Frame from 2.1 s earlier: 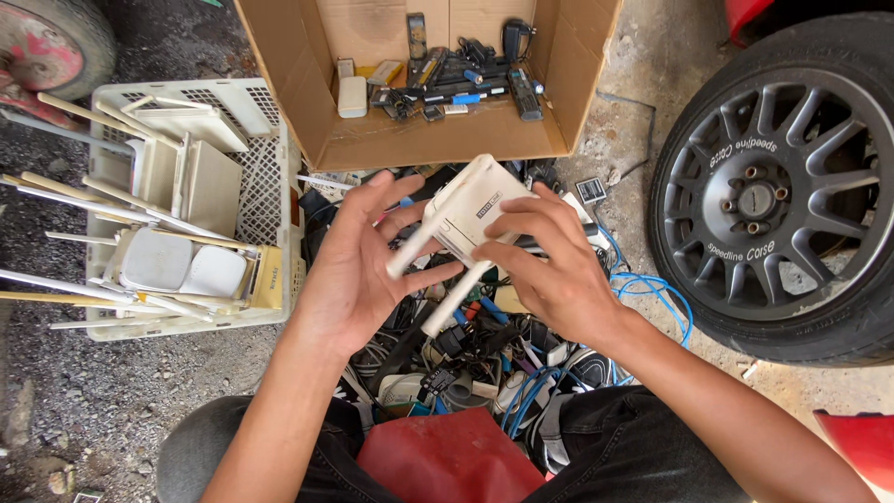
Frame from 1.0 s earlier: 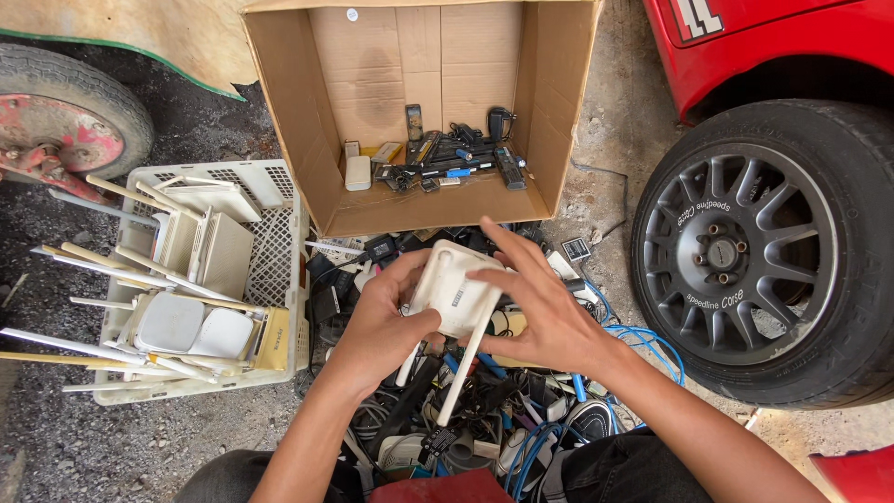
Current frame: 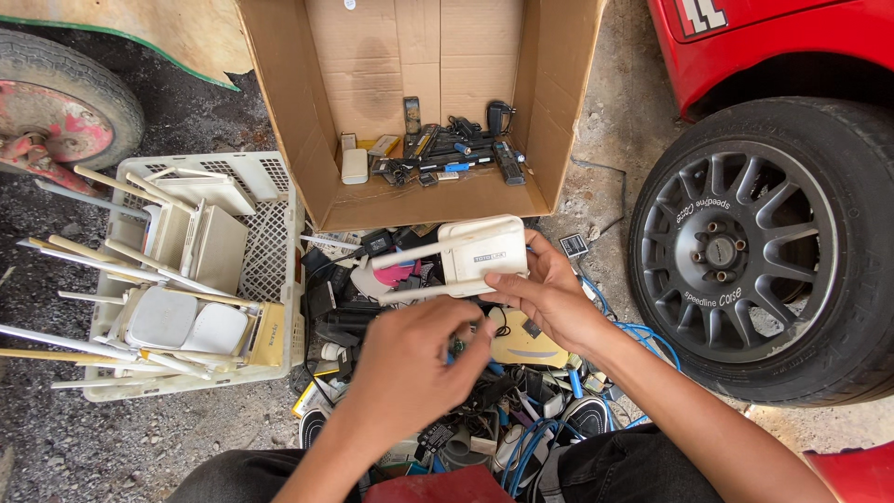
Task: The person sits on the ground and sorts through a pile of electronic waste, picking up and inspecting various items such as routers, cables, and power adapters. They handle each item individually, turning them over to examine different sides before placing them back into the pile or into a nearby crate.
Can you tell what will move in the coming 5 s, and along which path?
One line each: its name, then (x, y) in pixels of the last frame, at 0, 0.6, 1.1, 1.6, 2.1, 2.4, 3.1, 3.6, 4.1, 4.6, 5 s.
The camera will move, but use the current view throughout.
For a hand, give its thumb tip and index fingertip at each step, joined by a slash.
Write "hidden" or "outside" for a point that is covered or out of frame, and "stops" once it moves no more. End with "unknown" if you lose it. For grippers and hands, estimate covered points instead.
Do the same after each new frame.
white router with two antennas: (483, 254) (455, 282) (461, 293) (456, 293) (457, 281) (455, 283) (441, 278) (452, 272) (500, 260) (463, 263) (449, 265)
left hand: (480, 319)/(475, 314) (449, 274)/(433, 242) (455, 281)/(447, 250) (442, 273)/(440, 238) (444, 281)/(440, 232) (426, 273)/(427, 226) (441, 278)/(457, 258) (432, 270)/(413, 221) (476, 287)/(454, 229) (452, 272)/(426, 231) (428, 270)/(401, 230)
right hand: (489, 284)/(494, 242) (467, 298)/(472, 268) (488, 283)/(482, 278) (477, 286)/(470, 257) (482, 271)/(467, 250) (492, 271)/(478, 250) (497, 284)/(477, 249) (486, 284)/(475, 251) (511, 261)/(478, 265) (499, 257)/(483, 234) (481, 262)/(475, 228)

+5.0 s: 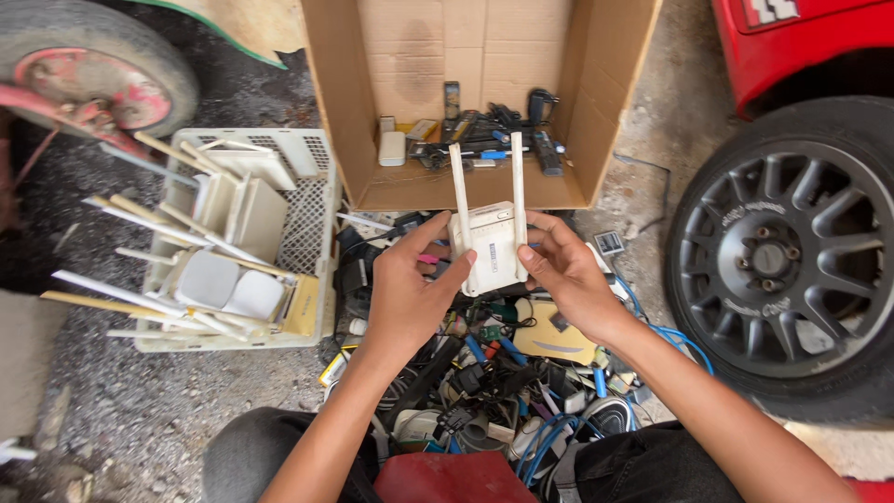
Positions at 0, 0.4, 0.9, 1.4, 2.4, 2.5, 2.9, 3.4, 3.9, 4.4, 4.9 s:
white router with two antennas: (489, 249) (377, 252) (254, 295) (260, 299) stops
left hand: (468, 251)/(443, 211) (349, 265)/(344, 235) (262, 314)/(243, 303) (275, 318)/(251, 313) (412, 289)/(408, 264) (451, 304)/(446, 278) (494, 313)/(495, 291) (455, 293)/(452, 271) (436, 293)/(429, 281) (463, 299)/(460, 284) (481, 308)/(477, 306)
right hand: (520, 248)/(516, 215) (404, 243)/(392, 205) (274, 284)/(262, 262) (276, 303)/(270, 278) (494, 287)/(480, 283) (540, 282)/(521, 276) (592, 309)/(575, 305) (585, 300)/(571, 297) (558, 284)/(545, 282) (567, 259)/(561, 256) (551, 225)/(568, 237)

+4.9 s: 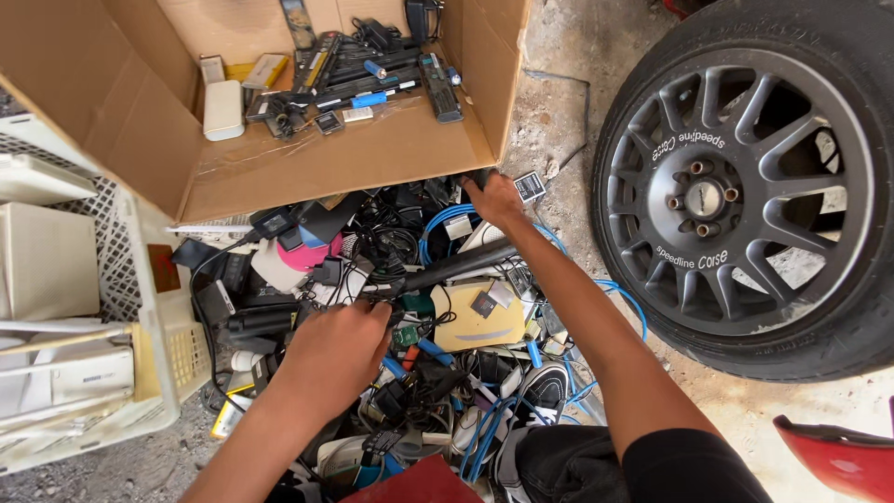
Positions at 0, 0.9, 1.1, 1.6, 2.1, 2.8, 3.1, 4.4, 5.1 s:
black laptop battery with blue label: (476, 180) (479, 184) (493, 182) (481, 321) outside (312, 484) (321, 473) (331, 464) (324, 458)
left hand: (380, 335)/(375, 331) (410, 315)/(413, 302) (428, 302)/(427, 278) (454, 341)/(449, 273) outside/(408, 467) outside/(340, 440) (344, 502)/(347, 436) (335, 496)/(338, 407) (318, 498)/(333, 420)
right hand: (461, 179)/(484, 186) (485, 183)/(492, 197) (496, 194)/(502, 212) (518, 299)/(525, 306) outside/(404, 424) outside/(322, 459) outside/(319, 446) outside/(340, 416) (394, 491)/(358, 396)

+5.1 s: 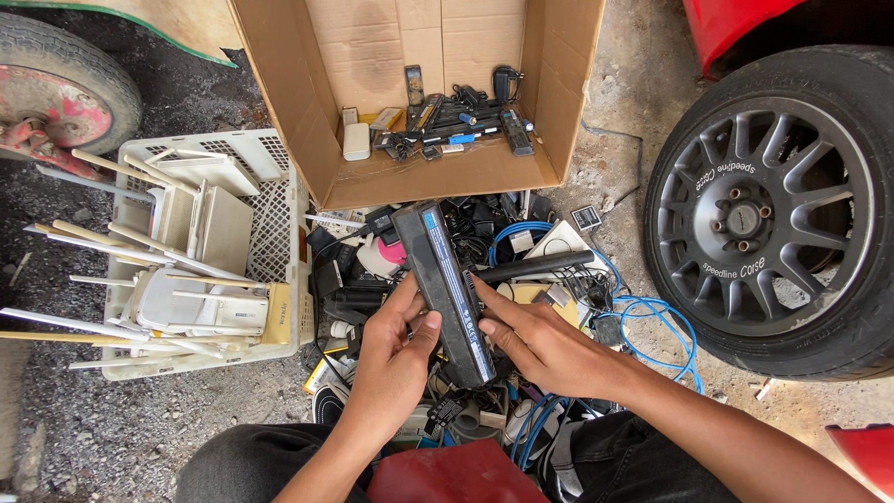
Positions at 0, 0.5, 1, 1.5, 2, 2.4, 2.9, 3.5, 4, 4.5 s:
black laptop battery with blue label: (444, 295) (442, 300) (442, 310) (462, 327) (457, 329) (464, 351) (481, 343) (486, 298) (469, 310) (486, 332)
left hand: (443, 307)/(456, 265) (440, 301)/(432, 244) (465, 321)/(443, 254) (489, 353)/(469, 268) (483, 358)/(463, 265) (493, 376)/(496, 303) (487, 340)/(511, 296) (516, 381)/(502, 301) (484, 380)/(491, 314) (499, 384)/(526, 345)
right hand: (485, 328)/(465, 270) (478, 335)/(461, 281) (476, 342)/(458, 289) (486, 309)/(475, 310) (490, 319)/(471, 309) (499, 309)/(478, 300) (498, 292)/(481, 285) (508, 277)/(511, 269) (503, 298)/(491, 256) (497, 308)/(481, 276)

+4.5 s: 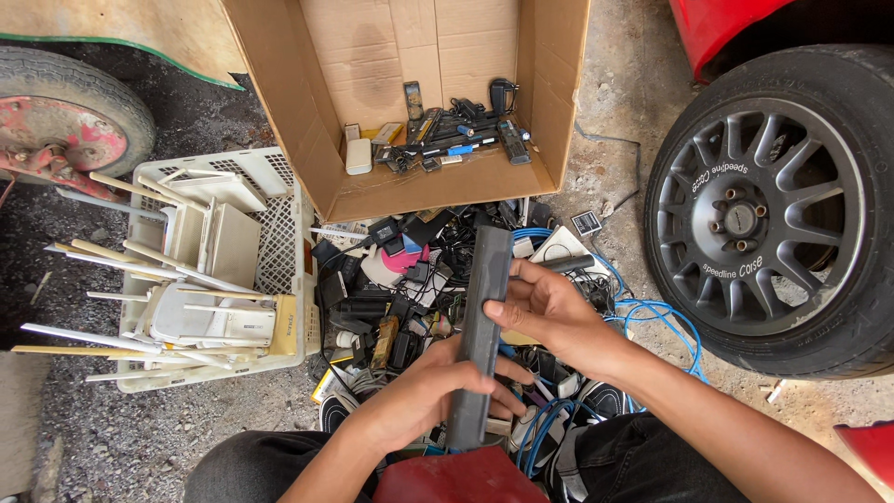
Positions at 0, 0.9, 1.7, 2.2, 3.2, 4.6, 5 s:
black laptop battery with blue label: (479, 335) (490, 272) (457, 241) (457, 241) (445, 267) (464, 261) (451, 239)
left hand: (491, 385)/(519, 348) (461, 332)/(442, 272) (384, 240)/(362, 196) (354, 224)/(354, 206) (355, 231)/(369, 224) (404, 265)/(396, 246) (356, 247)/(349, 221)
right hand: (489, 311)/(474, 281) (524, 249)/(526, 247) (511, 249)/(507, 264) (545, 236)/(517, 227) (492, 318)/(494, 266) (524, 252)/(506, 257) (535, 242)/(528, 224)

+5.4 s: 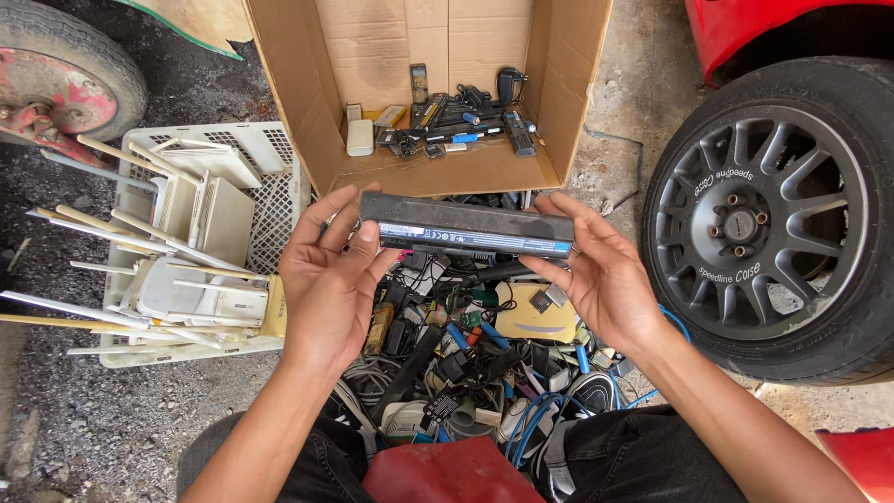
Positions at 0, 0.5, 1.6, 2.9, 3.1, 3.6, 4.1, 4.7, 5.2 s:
black laptop battery with blue label: (467, 228) (457, 219) (487, 240) (472, 216) (465, 216) (474, 212) (493, 233) (472, 224) (475, 228)
left hand: (374, 226)/(354, 194) (364, 224)/(346, 187) (429, 253)/(405, 220) (381, 226)/(361, 176) (368, 224)/(359, 185) (367, 206)/(367, 194) (439, 262)/(415, 200) (376, 221)/(366, 168) (383, 214)/(361, 209)
right hand: (578, 218)/(552, 196) (574, 216)/(525, 236) (564, 227)/(537, 221) (577, 219)/(557, 201) (573, 225)/(552, 207) (584, 222)/(576, 188) (581, 214)/(562, 205) (560, 254)/(572, 208) (574, 239)/(567, 194)

